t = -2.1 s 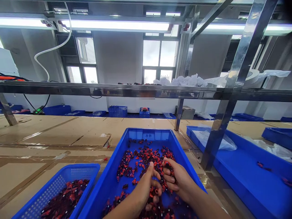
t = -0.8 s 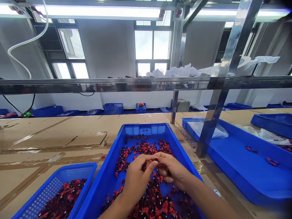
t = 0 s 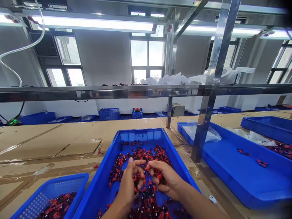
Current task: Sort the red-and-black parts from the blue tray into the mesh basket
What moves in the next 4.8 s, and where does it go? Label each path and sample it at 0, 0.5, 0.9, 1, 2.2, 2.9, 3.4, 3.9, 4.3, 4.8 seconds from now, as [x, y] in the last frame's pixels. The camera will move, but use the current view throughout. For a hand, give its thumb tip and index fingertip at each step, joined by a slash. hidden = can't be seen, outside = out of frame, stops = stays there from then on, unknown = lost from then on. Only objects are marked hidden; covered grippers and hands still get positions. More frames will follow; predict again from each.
handful of red-and-black parts: [158, 176] [159, 177] [160, 175] [158, 176] [156, 170] [163, 168] [144, 193] [142, 185] [144, 185] [153, 173]
small bunch of red-and-black parts: [137, 179] [138, 183] [139, 185] [139, 185] [139, 172] [137, 168] [135, 189] hidden hidden hidden
left hand: [133, 157]/[144, 161] [134, 157]/[146, 165] [136, 159]/[147, 166] [135, 159]/[146, 165] [150, 166]/[149, 170] [144, 163]/[144, 162] [132, 158]/[143, 164] [132, 156]/[144, 166] [134, 156]/[145, 168] [147, 164]/[145, 180]
right hand: [150, 161]/[148, 168] [149, 163]/[152, 172] [153, 160]/[153, 168] [152, 160]/[152, 168] [149, 174]/[144, 162] [157, 156]/[154, 162] [137, 202]/[131, 191] [138, 188]/[132, 185] [139, 186]/[136, 186] [145, 170]/[151, 180]

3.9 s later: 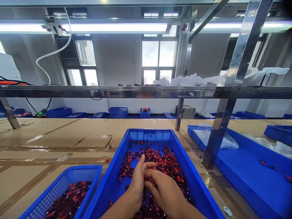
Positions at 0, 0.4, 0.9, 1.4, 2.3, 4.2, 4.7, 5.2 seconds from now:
handful of red-and-black parts: [153, 182] [155, 183] [164, 172] [162, 173] [167, 177] hidden hidden [142, 169]
left hand: [143, 153]/[155, 165] [146, 154]/[155, 167] [158, 163]/[155, 178] [152, 156]/[152, 172] [147, 156]/[151, 166] unknown
right hand: [149, 185]/[143, 181] [150, 183]/[147, 183] [157, 169]/[161, 179] [156, 172]/[150, 163] [161, 161]/[160, 171] unknown

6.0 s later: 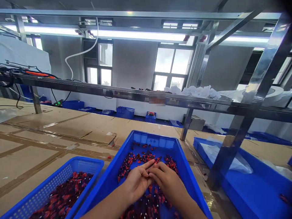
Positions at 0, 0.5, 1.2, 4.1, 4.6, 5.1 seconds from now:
handful of red-and-black parts: [156, 179] [162, 173] [162, 175] [142, 162] [154, 176] [162, 177]
left hand: [148, 178]/[153, 161] [147, 160]/[149, 159] [143, 155]/[150, 167] unknown
right hand: [153, 174]/[149, 175] [155, 173]/[152, 166] [158, 174]/[154, 164] [130, 160]/[133, 163] [149, 180]/[146, 173] [161, 179]/[152, 170]

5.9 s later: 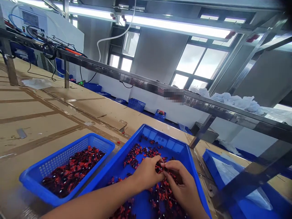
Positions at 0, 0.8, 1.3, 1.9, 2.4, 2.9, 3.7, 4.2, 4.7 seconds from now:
handful of red-and-black parts: [174, 176] [172, 175] [172, 175] [170, 175] [179, 173] [170, 176] [174, 177] [172, 175] [181, 176]
left hand: [164, 173]/[166, 168] [166, 174]/[165, 169] [165, 174]/[164, 171] [163, 173]/[165, 171] [168, 175]/[167, 170] [169, 173]/[171, 166] [169, 171]/[169, 169] stops
right hand: [168, 173]/[166, 169] [170, 175]/[167, 179] [166, 167]/[162, 170] [167, 172]/[163, 163] [179, 161]/[176, 167] [168, 162]/[171, 174] [174, 164]/[171, 169] [167, 164]/[169, 174] [177, 168]/[175, 167]

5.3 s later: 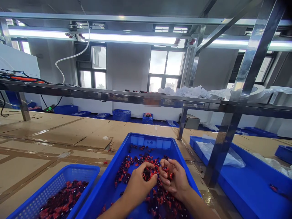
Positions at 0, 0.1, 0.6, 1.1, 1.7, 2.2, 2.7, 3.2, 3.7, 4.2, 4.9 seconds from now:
handful of red-and-black parts: [169, 172] [166, 175] [161, 175] [163, 175] [164, 180] [159, 172] [159, 176] [160, 174] [159, 176] [160, 175] [158, 178]
bunch of red-and-black parts: [148, 174] [149, 174] [147, 176] [149, 178] [141, 168] [140, 168] [144, 173] [147, 179] [148, 176] [148, 175] [147, 181]
left hand: [155, 175]/[156, 169] [155, 176]/[156, 170] [154, 177]/[154, 178] [160, 182]/[155, 182] [153, 164]/[151, 172] [149, 162]/[150, 171] [153, 170]/[152, 176] [154, 178]/[157, 177] [151, 181]/[158, 172] [153, 179]/[156, 175] [151, 181]/[154, 180]
right hand: [166, 160]/[164, 167] [162, 161]/[162, 169] [151, 173]/[154, 178] [159, 164]/[162, 171] [156, 165]/[155, 172] [151, 170]/[152, 169] [153, 172]/[152, 170] [151, 173]/[153, 173] [151, 177]/[149, 171] [150, 176]/[149, 170] [148, 176]/[147, 179]

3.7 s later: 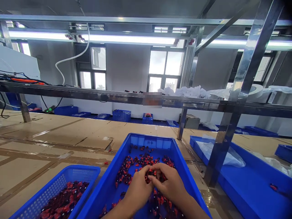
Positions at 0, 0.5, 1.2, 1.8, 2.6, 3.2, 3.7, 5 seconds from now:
left hand: [152, 181]/[159, 172] [153, 179]/[157, 175] [151, 181]/[155, 180] [151, 184]/[154, 184] [154, 183]/[158, 180] [153, 175]/[156, 169] [156, 175]/[155, 170] [156, 175]/[157, 165]
right hand: [151, 177]/[149, 171] [150, 176]/[150, 170] [149, 176]/[148, 179] [148, 183]/[146, 181] [158, 163]/[160, 175] [156, 165]/[156, 172] [154, 167]/[156, 177] [158, 161]/[156, 172]

